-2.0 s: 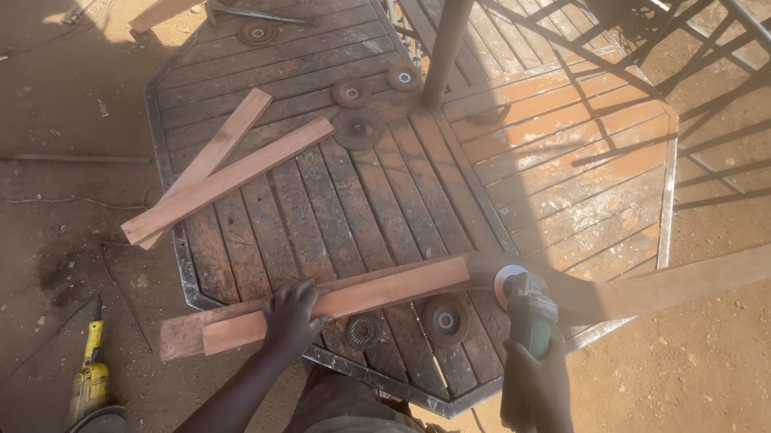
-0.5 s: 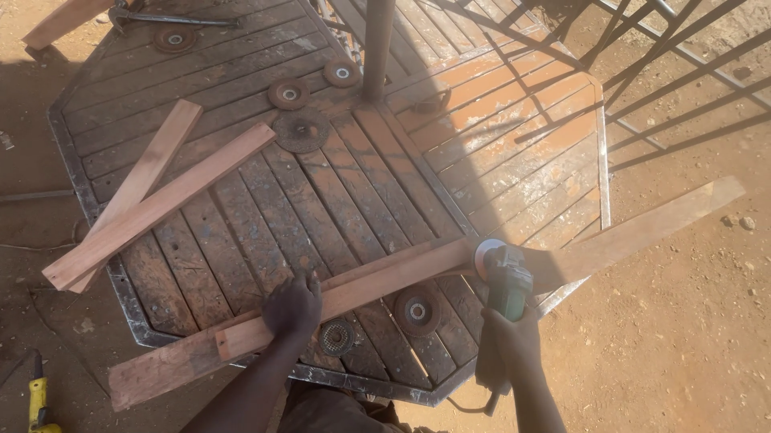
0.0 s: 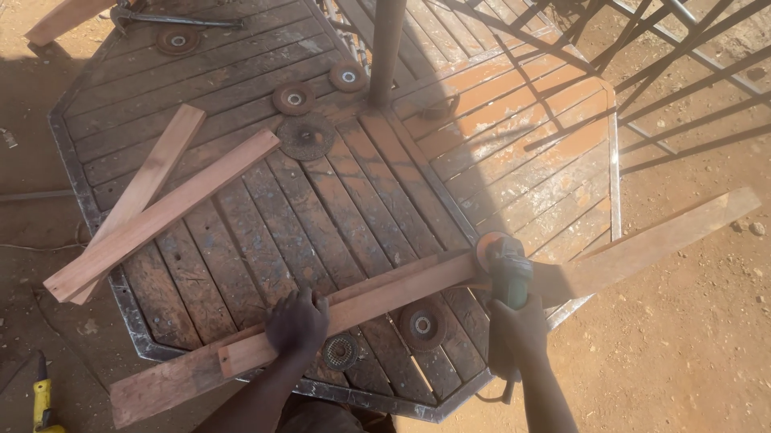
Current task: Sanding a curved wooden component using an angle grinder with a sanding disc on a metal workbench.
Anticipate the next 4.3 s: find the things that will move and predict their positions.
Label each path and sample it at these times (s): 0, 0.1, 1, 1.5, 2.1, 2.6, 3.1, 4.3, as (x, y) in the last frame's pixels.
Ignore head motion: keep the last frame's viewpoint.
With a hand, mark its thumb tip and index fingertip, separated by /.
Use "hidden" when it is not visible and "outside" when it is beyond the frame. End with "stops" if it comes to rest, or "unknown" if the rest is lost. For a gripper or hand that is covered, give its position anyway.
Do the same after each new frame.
green angle grinder: (508, 295) (508, 293) (462, 308) (461, 307) (503, 303) (447, 318) (490, 310) (464, 301)
right hand: (494, 306)/(509, 302) (492, 304)/(510, 302) (453, 337)/(474, 310) (447, 334)/(469, 325) (489, 326)/(510, 318) (434, 348)/(457, 333) (477, 334)/(499, 320) (452, 327)/(475, 318)

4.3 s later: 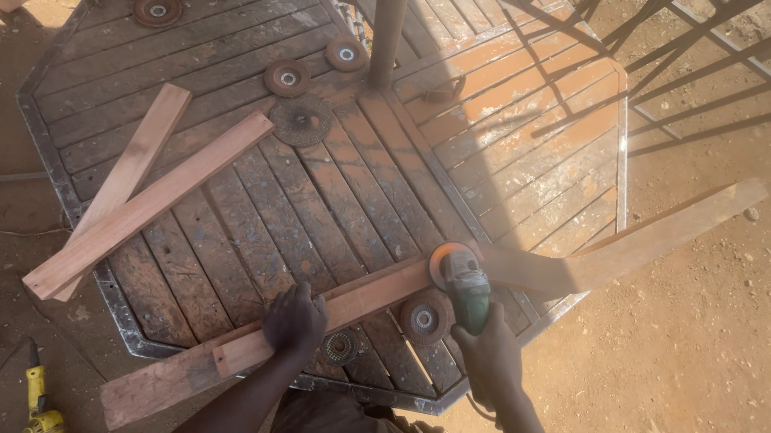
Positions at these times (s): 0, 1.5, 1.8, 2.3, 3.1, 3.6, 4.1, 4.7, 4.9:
green angle grinder: (469, 302) (514, 295) (529, 297) (468, 297) (432, 321) (346, 363) (391, 341) (470, 319) (429, 327)
left hand: (317, 300)/(309, 301) (312, 301)/(309, 302) (311, 297)/(306, 304) (272, 321)/(265, 328) (267, 322)/(260, 327) stops
right hand: (456, 330)/(480, 320) (498, 315)/(516, 310) (512, 316)/(530, 314) (451, 317)/(475, 315) (415, 344)/(444, 336) (338, 403)/(366, 367) (380, 374)/(406, 352) (452, 339)/(478, 341) (417, 354)/(439, 344)

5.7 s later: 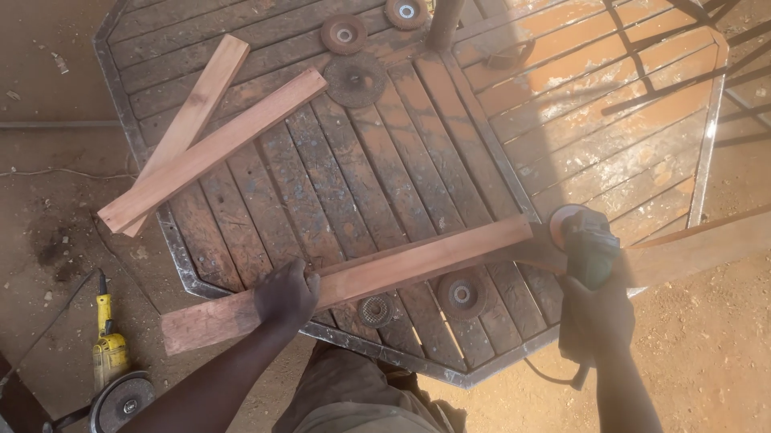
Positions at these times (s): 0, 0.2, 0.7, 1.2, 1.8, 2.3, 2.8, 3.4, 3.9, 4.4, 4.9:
green angle grinder: (589, 267) (580, 274) (562, 311) (548, 284) (480, 244) (466, 249) (492, 250) (527, 253) (567, 312) (572, 373) (571, 367)
short straight wooden plank: (395, 267) (395, 270) (392, 262) (389, 230) (392, 229) (392, 229) (390, 229) (388, 230) (397, 228) (389, 224) (340, 199)
long curved wooden piece: (536, 247) (536, 247) (536, 247) (534, 221) stops
left hand: (311, 276)/(301, 281) (310, 273)/(302, 282) (324, 298)/(328, 259) (311, 209)/(296, 222) (304, 224)/(294, 223) (301, 226)/(293, 229) (305, 225)/(294, 225) (300, 225)/(293, 228) (320, 214)/(310, 216) (410, 235)/(398, 201) (332, 192)/(335, 195)
right hand: (566, 280)/(597, 268) (556, 292)/(564, 297) (537, 328)/(550, 321) (525, 299)/(541, 288) (459, 265)/(488, 266) (454, 276)/(479, 273) (474, 275)/(500, 275) (508, 274)/(535, 270) (546, 314)/(543, 320) (553, 375)/(548, 379) (554, 365)/(549, 370)

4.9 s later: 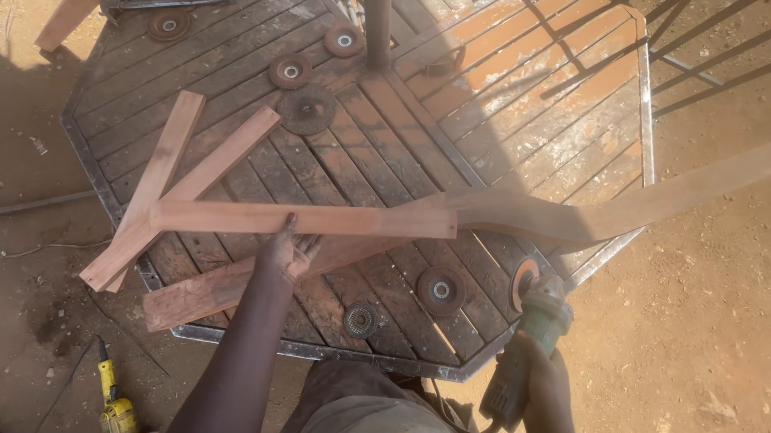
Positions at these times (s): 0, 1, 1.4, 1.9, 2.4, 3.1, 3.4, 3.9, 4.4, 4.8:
green angle grinder: (537, 334) (442, 275) (374, 260) (455, 235) (451, 236) (453, 252) (407, 250) (499, 235) (411, 258) (487, 245)
short straight wooden plank: (304, 220) (335, 246) (335, 246) (333, 244) (333, 259) (332, 250) stops
left hand: (294, 214)/(299, 217) (282, 211)/(280, 229) (283, 225)/(284, 240) (319, 246)/(306, 241) (330, 260)/(331, 223) (330, 267)/(330, 226) (331, 267)/(330, 229) stops
right hand: (520, 335)/(520, 342) (423, 297)/(439, 287) (370, 289)/(394, 272) (442, 254)/(466, 251) (432, 254)/(462, 249) (431, 272)/(462, 256) (397, 276)/(423, 259) (478, 249)/(503, 250) (405, 287)/(428, 271) (467, 259)/(494, 260)

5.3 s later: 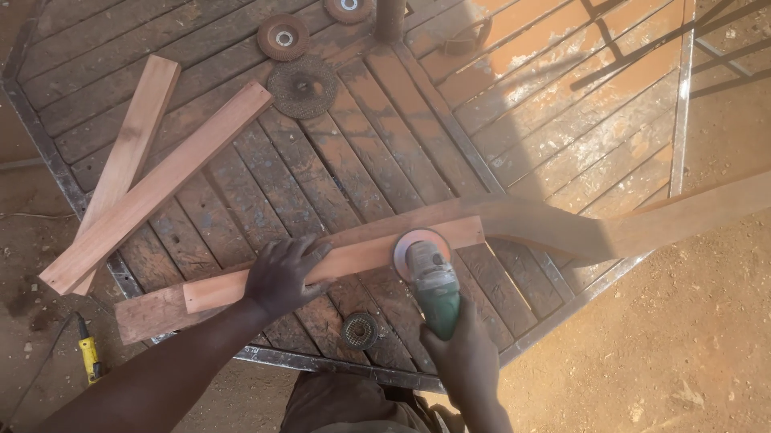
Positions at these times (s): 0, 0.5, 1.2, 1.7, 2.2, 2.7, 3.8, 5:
green angle grinder: (436, 298) (454, 297) (531, 302) (399, 299) (527, 300) (485, 305) (357, 310) (365, 311)
short straight wooden plank: (336, 262) (335, 262) (334, 262) (330, 263) (329, 263) (323, 266) (318, 271) (332, 268)
long curved wooden piece: (510, 218) (510, 218) (510, 218) (510, 218) (510, 218) (492, 219) (498, 214) (498, 214)
left hand: (330, 281)/(327, 243) (329, 280)/(326, 242) (329, 281)/(326, 244) (328, 282)/(323, 245) (322, 290)/(316, 243) (230, 310)/(225, 269) (221, 308)/(229, 270) (223, 311)/(231, 274)
right hand: (423, 328)/(451, 313) (434, 323)/(464, 304) (507, 317)/(534, 307) (393, 333)/(420, 314) (503, 315)/(528, 314) (462, 325)/(493, 318) (332, 342)/(366, 339) (347, 347)/(378, 335)

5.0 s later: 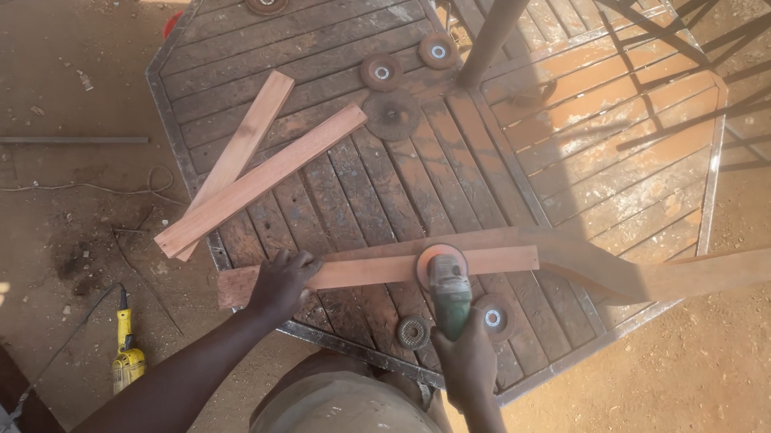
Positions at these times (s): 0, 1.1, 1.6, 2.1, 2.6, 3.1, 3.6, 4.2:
green angle grinder: (451, 303) (454, 309) (567, 309) (580, 365) (569, 365) (540, 365) (449, 320) (497, 300)
short straight wooden plank: (405, 268) (406, 269) (405, 269) (409, 269) (363, 187) (352, 268) (355, 272) (360, 269)
left hand: (306, 292)/(319, 260) (307, 293)/(318, 261) (305, 292)/(316, 260) (424, 280)/(429, 251) (382, 179)/(364, 182) (345, 270)/(348, 272) (330, 281)/(307, 269) (332, 282)/(313, 268)
right hand: (435, 330)/(458, 325) (440, 337)/(464, 329) (544, 325)/(569, 331) (559, 369)/(562, 379) (546, 370)/(547, 381) (518, 373)/(524, 376) (431, 351)/(457, 344) (479, 322)/(504, 319)

